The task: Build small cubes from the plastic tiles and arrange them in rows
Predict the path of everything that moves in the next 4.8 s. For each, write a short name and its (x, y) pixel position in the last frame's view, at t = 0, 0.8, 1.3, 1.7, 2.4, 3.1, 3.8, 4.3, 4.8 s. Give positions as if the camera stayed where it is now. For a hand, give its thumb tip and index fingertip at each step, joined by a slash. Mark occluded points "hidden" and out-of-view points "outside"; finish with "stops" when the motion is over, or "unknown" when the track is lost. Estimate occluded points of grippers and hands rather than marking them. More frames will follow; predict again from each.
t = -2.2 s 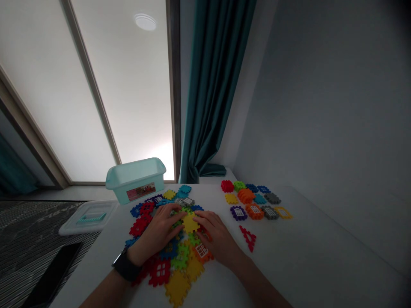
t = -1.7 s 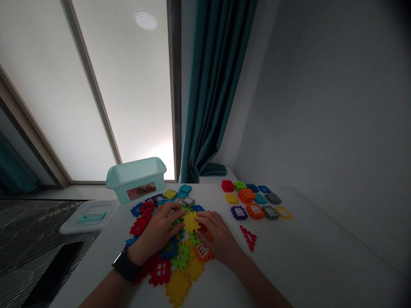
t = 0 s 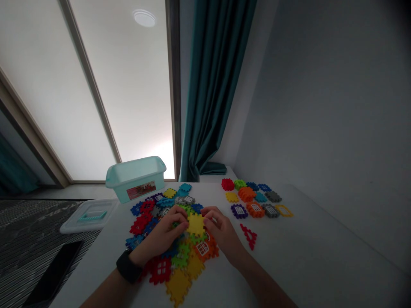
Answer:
yellow square plastic tile: (196, 224) (193, 221) (192, 220) (194, 218) (215, 199) (231, 194) stops
left hand: (188, 222)/(185, 233) (188, 228)/(188, 222) (186, 230)/(187, 214) (187, 227)/(188, 213) (209, 209)/(208, 197) (228, 199)/(225, 191) (231, 201)/(226, 194) (231, 202)/(226, 194) (223, 199)/(220, 194)
right hand: (204, 217)/(207, 228) (205, 227)/(198, 227) (202, 229)/(197, 219) (203, 227)/(198, 218) (239, 208)/(234, 199) (272, 207)/(266, 200) (272, 208)/(266, 200) (271, 208)/(265, 201) (264, 210)/(257, 203)

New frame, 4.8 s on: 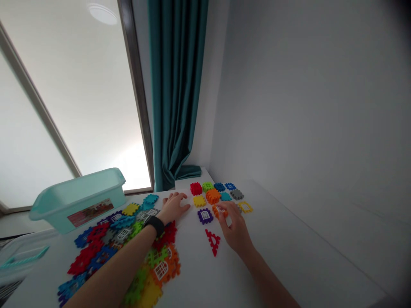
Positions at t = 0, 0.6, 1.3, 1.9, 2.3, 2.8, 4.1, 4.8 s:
light blue square plastic tile: (151, 199) (151, 199) (151, 199) (151, 199) (151, 199) (154, 203) (141, 242) (144, 243)
left hand: (189, 206)/(187, 201) (147, 220)/(149, 217) (125, 240)/(131, 234) (126, 238)/(129, 234) (123, 235)/(127, 232) (122, 235)/(127, 231) (137, 255)/(139, 232) (137, 257)/(140, 232)
right hand: (221, 213)/(216, 207) (189, 228)/(182, 229) (166, 243)/(159, 237) (158, 218)/(153, 215) (148, 203)/(150, 197) (152, 209)/(154, 203) (151, 252)/(141, 236) (156, 247)/(148, 236)

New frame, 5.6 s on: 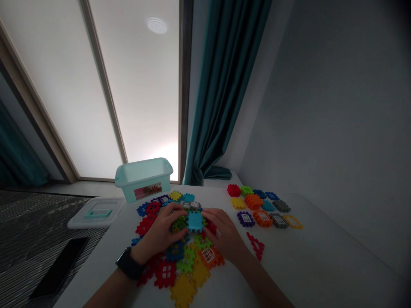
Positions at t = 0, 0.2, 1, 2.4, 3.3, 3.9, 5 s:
left hand: (185, 228)/(188, 216) (187, 228)/(189, 221) (190, 235)/(192, 218) (185, 231)/(189, 215) (188, 232)/(188, 216) (185, 218)/(185, 222) (190, 227)/(188, 224)
right hand: (206, 226)/(200, 217) (205, 228)/(200, 225) (204, 218)/(203, 220) (202, 231)/(198, 229) (203, 231)/(199, 227) (202, 225)/(203, 227) (207, 225)/(204, 227)

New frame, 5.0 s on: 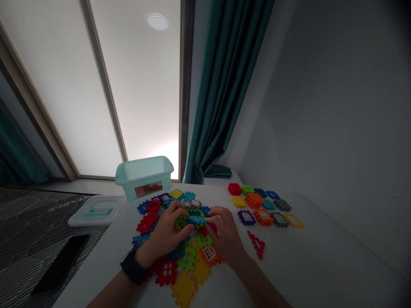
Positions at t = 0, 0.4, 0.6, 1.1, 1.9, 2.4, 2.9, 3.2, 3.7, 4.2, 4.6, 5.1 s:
light blue square plastic tile: (197, 220) (196, 220) (197, 219) (198, 221) (238, 227) (267, 226) (278, 202) (272, 202) stops
left hand: (191, 225)/(189, 222) (190, 229)/(190, 217) (189, 229)/(190, 213) (190, 231)/(192, 216) (230, 237)/(231, 223) (252, 237)/(254, 221) (240, 239)/(243, 242) (239, 240)/(243, 243) stops
right hand: (209, 223)/(205, 226) (203, 229)/(198, 225) (202, 230)/(199, 219) (201, 232)/(200, 222) (245, 239)/(240, 230) (273, 237)/(269, 229) (286, 210)/(285, 206) (278, 210)/(276, 204) (275, 208)/(272, 205) (275, 209)/(273, 207) (273, 209)/(272, 207) (274, 208)/(270, 208)

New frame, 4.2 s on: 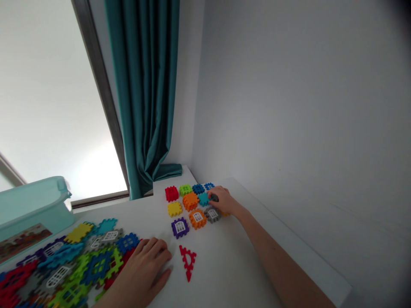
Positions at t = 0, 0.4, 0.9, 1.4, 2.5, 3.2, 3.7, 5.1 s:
dark blue window tile: (128, 242) (128, 242) (128, 242) (128, 242) (128, 242) (128, 242) (129, 256) (107, 275)
left hand: (162, 269)/(172, 265) (163, 270)/(173, 265) (162, 270)/(173, 264) (161, 270)/(172, 264) (119, 273)/(125, 268) (84, 298)/(94, 291) (84, 297)/(94, 290) (85, 303)/(84, 275)
right hand: (210, 203)/(208, 201) (209, 203)/(208, 201) (209, 202)/(206, 204) (210, 201)/(207, 203) (161, 262)/(155, 261) (125, 269)/(123, 253) (128, 271)/(125, 267) (111, 292)/(102, 290)

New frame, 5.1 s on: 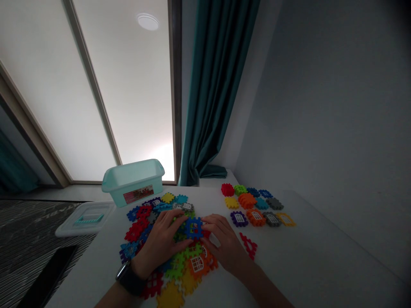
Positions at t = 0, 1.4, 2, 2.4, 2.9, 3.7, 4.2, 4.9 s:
dark blue window tile: (194, 228) (198, 225) (195, 226) (197, 230) (196, 231) (197, 229) (203, 226) (246, 218)
left hand: (189, 237)/(188, 220) (188, 229)/(189, 230) (187, 222)/(183, 232) (189, 230)/(187, 235) (193, 239)/(187, 234) (187, 241)/(190, 225) (193, 237)/(196, 221) (241, 226)/(244, 214)
right hand: (204, 237)/(201, 232) (211, 228)/(209, 228) (203, 229)/(204, 239) (206, 233)/(207, 237) (207, 235)/(199, 238) (205, 238)/(199, 231) (214, 236)/(206, 228) (262, 226)/(254, 219)

